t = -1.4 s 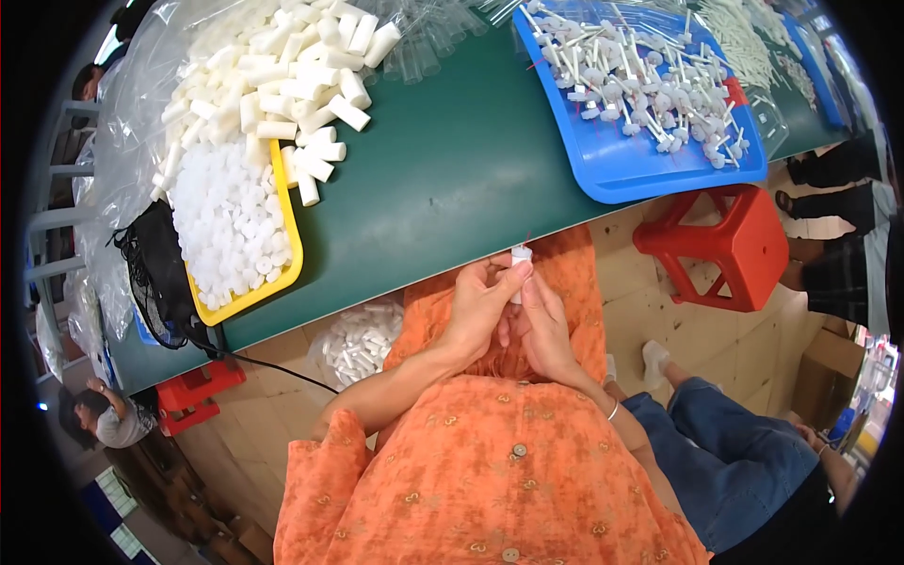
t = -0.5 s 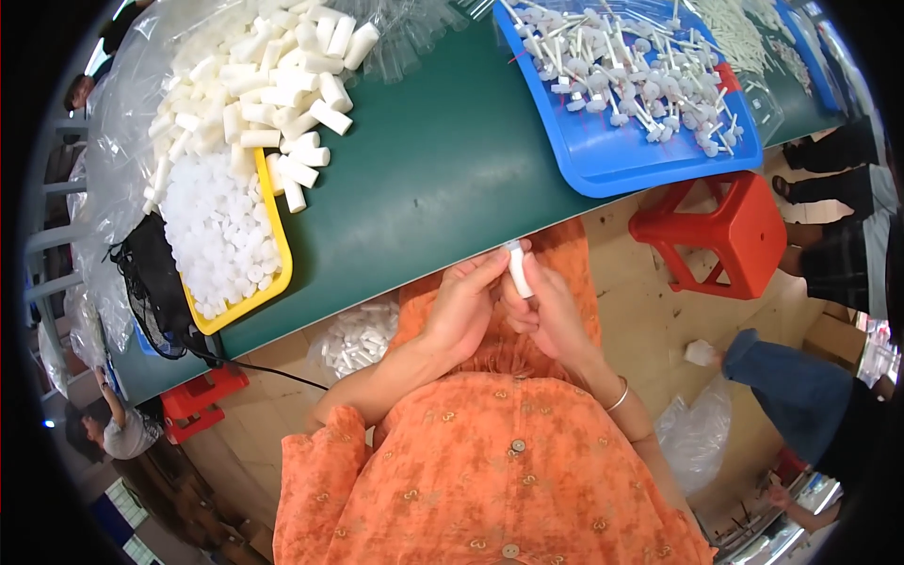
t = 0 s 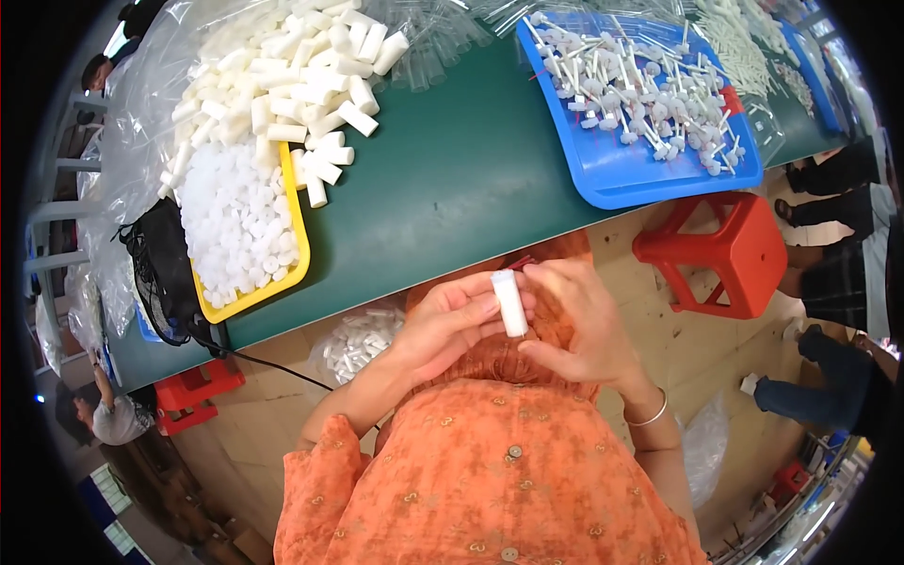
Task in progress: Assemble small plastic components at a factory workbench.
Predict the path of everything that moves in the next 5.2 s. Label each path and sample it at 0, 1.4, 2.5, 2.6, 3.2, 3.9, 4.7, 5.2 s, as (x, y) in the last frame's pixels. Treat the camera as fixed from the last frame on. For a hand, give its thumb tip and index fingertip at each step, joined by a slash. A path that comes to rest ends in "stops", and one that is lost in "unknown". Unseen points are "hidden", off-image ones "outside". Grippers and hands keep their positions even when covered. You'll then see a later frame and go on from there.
white foam cylinder: hidden hidden (498, 229) (498, 230) (501, 236) (494, 244) (515, 228) (542, 232)
translucent cap with white stem: hidden hidden (549, 220) (548, 222) (536, 239) (525, 248) (548, 240) (577, 241)
left hand: (496, 291)/(523, 276) (404, 227)/(408, 224) (486, 241)/(495, 213) (484, 242)/(494, 215) (474, 249)/(491, 223) (480, 251)/(500, 230) (417, 70)/(403, 69) (495, 243)/(519, 220)
right hand: (529, 332)/(525, 273) (650, 142)/(662, 128) (564, 223)/(546, 204) (563, 223)/(544, 205) (544, 240)/(536, 223) (522, 248)/(535, 233) (529, 239)/(530, 218) (555, 239)/(550, 216)

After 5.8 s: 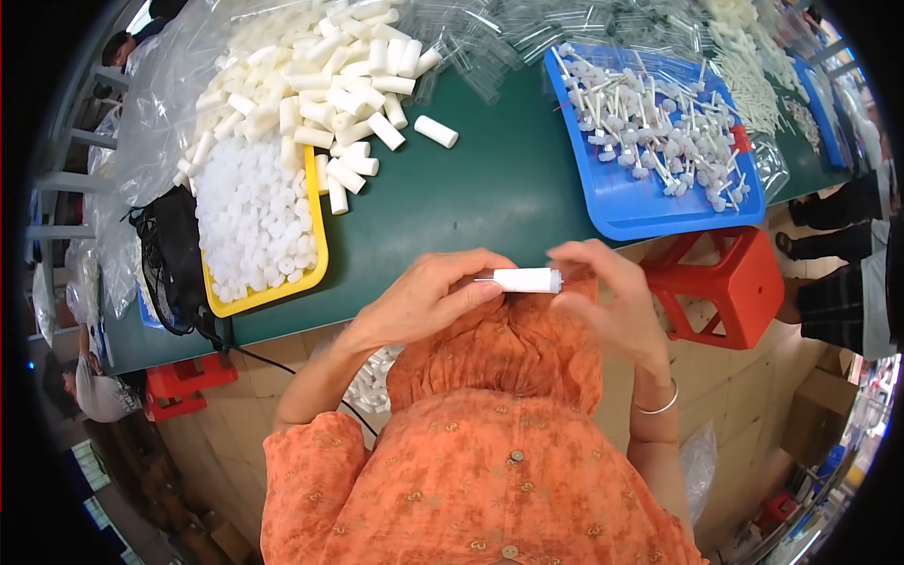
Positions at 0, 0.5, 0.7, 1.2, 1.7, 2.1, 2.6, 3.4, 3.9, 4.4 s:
white foam cylinder: (521, 280) (506, 318) (509, 335) (536, 306) (545, 303) (538, 308) (533, 329) (521, 348) hidden hidden
translucent cap with white stem: (554, 281) (518, 317) (523, 316) (539, 282) (542, 278) (535, 280) (536, 298) (531, 319) hidden hidden
clear plastic tube: (506, 280) (507, 323) (508, 338) (536, 308) (545, 306) (538, 310) (533, 332) (520, 351) hidden hidden
left hand: (500, 290)/(510, 274) (507, 318)/(507, 316) (517, 321)/(521, 323) (526, 281)/(548, 286) (528, 281)/(548, 281) (522, 281)/(544, 286) (524, 305)/(548, 311) (511, 320)/(538, 333) (387, 339)/(392, 335) (420, 282)/(427, 273)
right hand: (542, 299)/(540, 262) (525, 325)/(523, 313) (530, 330)/(531, 315) (550, 292)/(526, 305) (556, 288)/(539, 303) (549, 304)/(536, 302) (533, 350)/(553, 298) (514, 362)/(537, 317) (634, 217)/(648, 205) (645, 185)/(656, 173)

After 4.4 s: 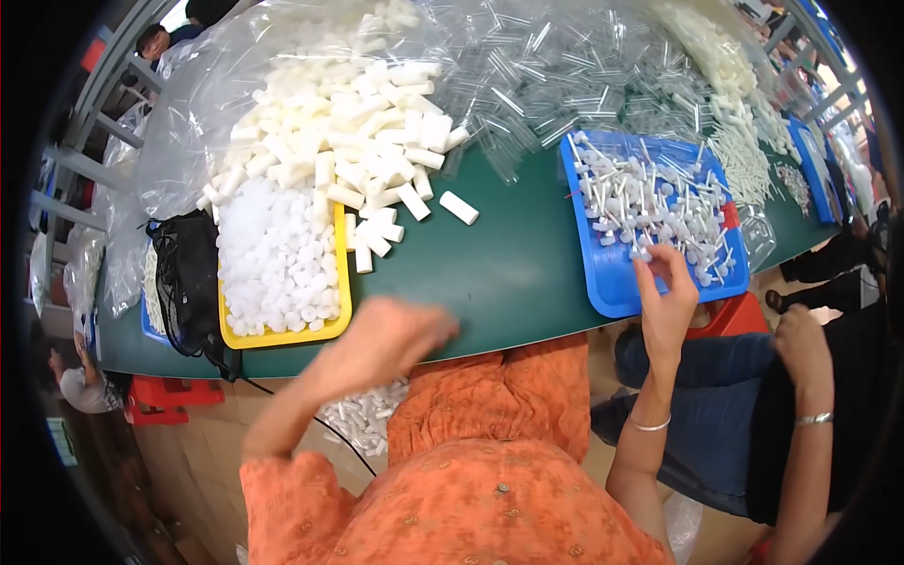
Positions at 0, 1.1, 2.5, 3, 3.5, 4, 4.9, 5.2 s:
white foam cylinder: (459, 208) (521, 323) (487, 180) (487, 180) (487, 180) (483, 183) (524, 327) (518, 327)
translucent cap with white stem: (643, 253) (557, 318) (619, 329) (614, 333) (581, 333) (604, 320) (553, 327) (541, 337)
left hand: (432, 342)/(439, 334) (502, 335)/(510, 310) (550, 319)/(560, 309) (548, 322)/(556, 314) (550, 334)/(554, 328) (471, 187)/(476, 183) (503, 333)/(512, 316) (510, 342)/(523, 314)
right hand: (638, 264)/(648, 252) (569, 321)/(557, 304) (616, 341)/(627, 316) (612, 346)/(619, 319) (577, 344)/(580, 319) (607, 334)/(614, 313) (553, 338)/(554, 312) (534, 349)/(543, 325)

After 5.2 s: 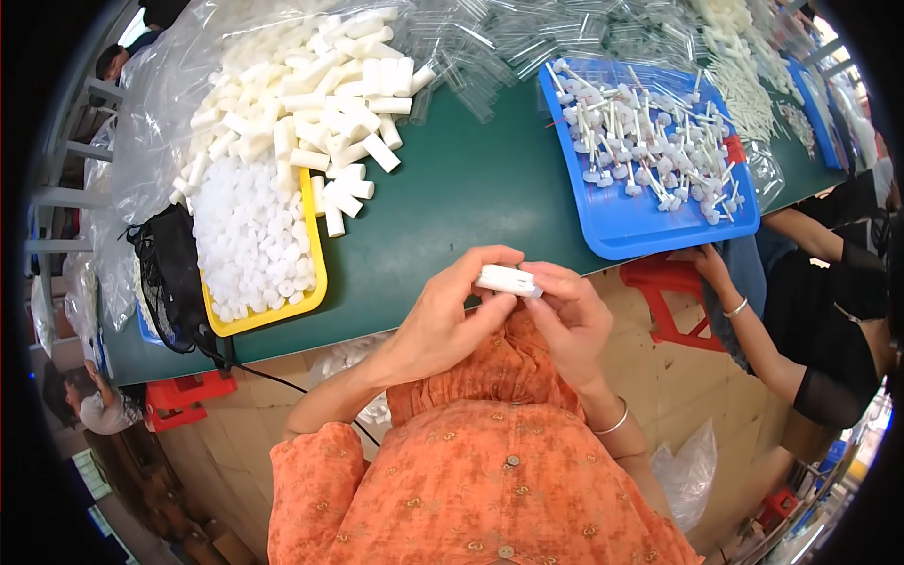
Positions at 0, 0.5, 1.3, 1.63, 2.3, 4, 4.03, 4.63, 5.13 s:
white foam cylinder: (506, 280) (502, 256) (538, 256) (511, 295) (501, 348) (516, 333) (515, 335) (520, 365) hidden
translucent cap with white stem: (535, 288) hidden hidden hidden (509, 339) (510, 305) (509, 305) (525, 333) hidden
clear plastic tube: hidden hidden (499, 247) (488, 284) hidden (513, 334) (512, 336) (520, 365) hidden
left hand: (500, 295)/(513, 263) (503, 251)/(522, 235) (498, 261)/(512, 237) (497, 294)/(508, 273) (495, 332)/(496, 335) (508, 307)/(532, 306) (503, 307)/(528, 306) (515, 334)/(540, 345) (363, 394)/(354, 372)
right hand: (529, 302)/(536, 274) (517, 272)/(520, 256) (538, 261)/(539, 239) (519, 298)/(517, 274) (515, 342)/(510, 329) (531, 341)/(527, 316) (531, 353)/(534, 314) (515, 378)/(529, 328) (619, 191)/(629, 178)

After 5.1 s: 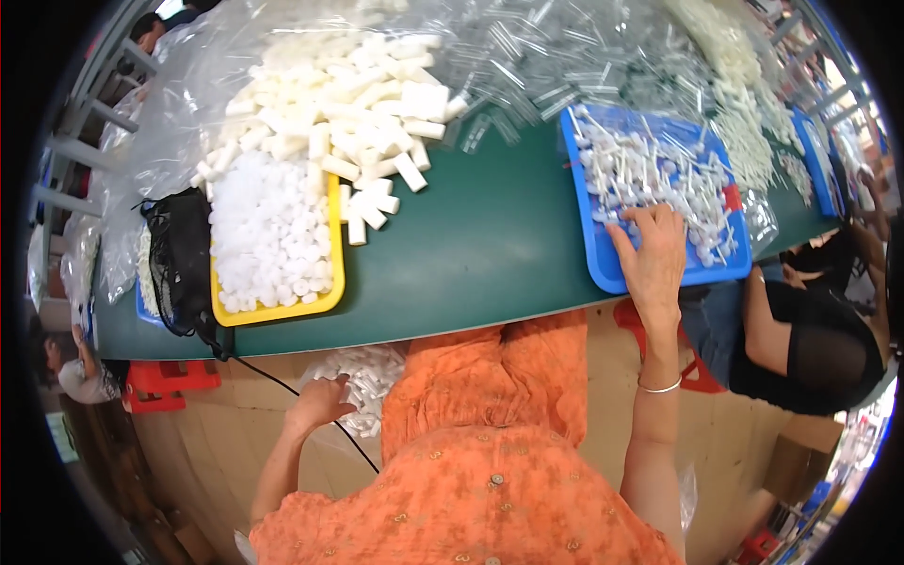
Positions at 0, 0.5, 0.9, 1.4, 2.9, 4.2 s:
translucent cap with white stem: hidden (630, 237) (593, 265) (582, 269) (573, 289) (514, 311)
clear plastic tube: hidden hidden (470, 220) (454, 161) stops
white foam cylinder: (410, 171) (410, 171) (410, 171) (410, 171) (465, 213) (492, 295)
left hand: (357, 403)/(351, 381) (463, 144)/(458, 135) (456, 237)/(458, 212) (472, 252)/(487, 225) (452, 224)/(455, 203) (483, 291)/(494, 266)
right hand: (622, 228)/(632, 217) (628, 246)/(639, 237) (599, 272)/(599, 248) (582, 278)/(590, 251) (569, 296)/(564, 273) (514, 317)/(515, 294)

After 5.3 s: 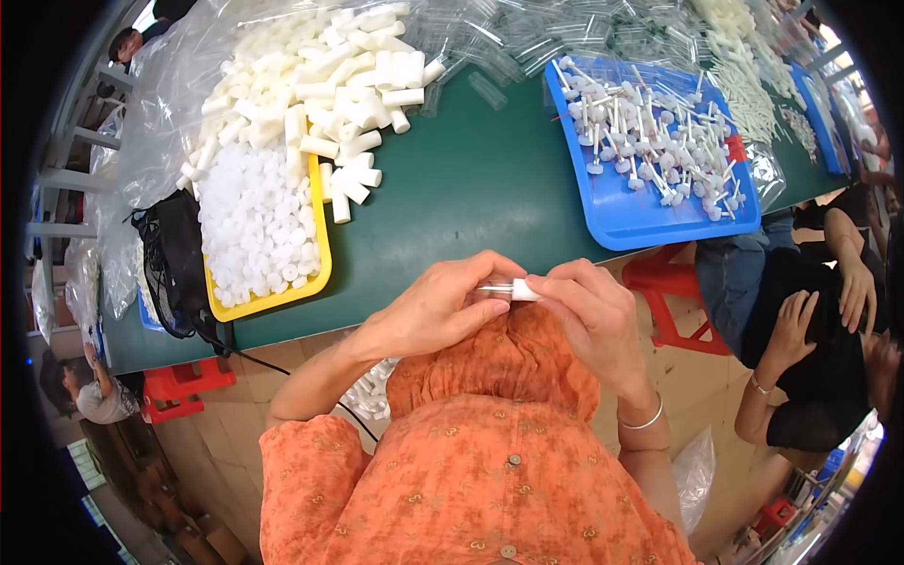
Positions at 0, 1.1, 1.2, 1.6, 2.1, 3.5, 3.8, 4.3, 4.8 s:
clear plastic tube: (494, 290) (517, 325) (522, 312) (532, 312) (536, 312) hidden hidden hidden hidden
white foam cylinder: (524, 290) (520, 326) (525, 312) (534, 306) (538, 306) hidden hidden hidden hidden
translucent cap with white stem: hidden hidden hidden hidden hidden hidden hidden (608, 272) (562, 253)
white foam cylinder: (403, 97) (403, 97) (403, 97) (403, 97) (403, 97) (403, 97) (403, 97) (410, 88) (495, 242)
left hand: (504, 302)/(521, 279) (520, 314)/(527, 316) (528, 301)/(533, 300) (519, 289)/(541, 297) (522, 290)/(542, 293) (384, 361)/(381, 354) (388, 359)/(388, 343) (387, 110)/(394, 100) (485, 257)/(487, 230)
right hand: (546, 297)/(538, 275) (538, 327)/(538, 320) (538, 317)/(524, 308) (547, 296)/(523, 319) (551, 295)/(530, 311) (622, 200)/(628, 193) (603, 174)/(615, 167) (605, 276)/(619, 257) (566, 266)/(565, 230)

